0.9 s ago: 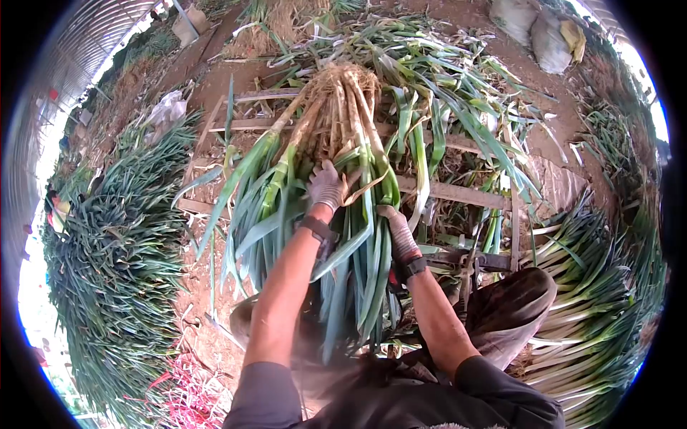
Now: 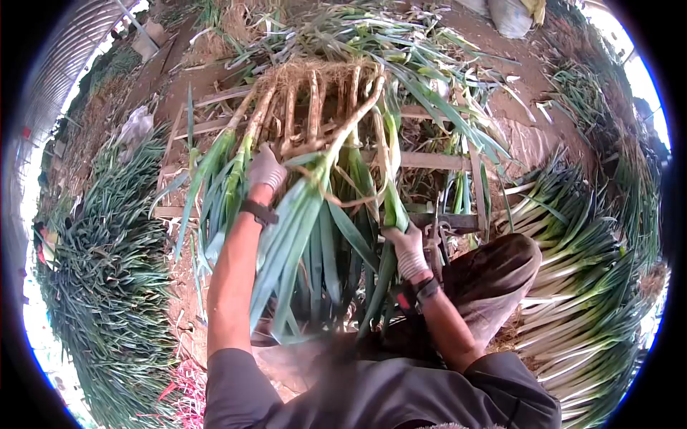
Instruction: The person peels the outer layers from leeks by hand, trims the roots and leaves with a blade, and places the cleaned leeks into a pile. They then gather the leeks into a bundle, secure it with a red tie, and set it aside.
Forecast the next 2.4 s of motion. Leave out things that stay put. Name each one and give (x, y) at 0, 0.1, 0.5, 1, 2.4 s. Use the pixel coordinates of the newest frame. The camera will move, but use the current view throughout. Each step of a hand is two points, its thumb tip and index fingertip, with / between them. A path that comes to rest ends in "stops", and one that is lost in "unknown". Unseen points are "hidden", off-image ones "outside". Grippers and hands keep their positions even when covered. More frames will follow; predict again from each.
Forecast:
bunch of unpeeled leeks: (301, 188) (300, 193) (307, 175) stops
wooden-handled blade: (435, 245) (435, 245) (435, 245) hidden (429, 272)
left hand: (291, 166)/(269, 147) (300, 167)/(278, 140) (395, 202)/(391, 190) (378, 233)/(382, 213) (443, 302)/(436, 293)
right hand: (388, 229)/(389, 219) (388, 239)/(392, 225) (405, 244)/(412, 241) (449, 265)/(477, 247) (426, 331)/(434, 299)

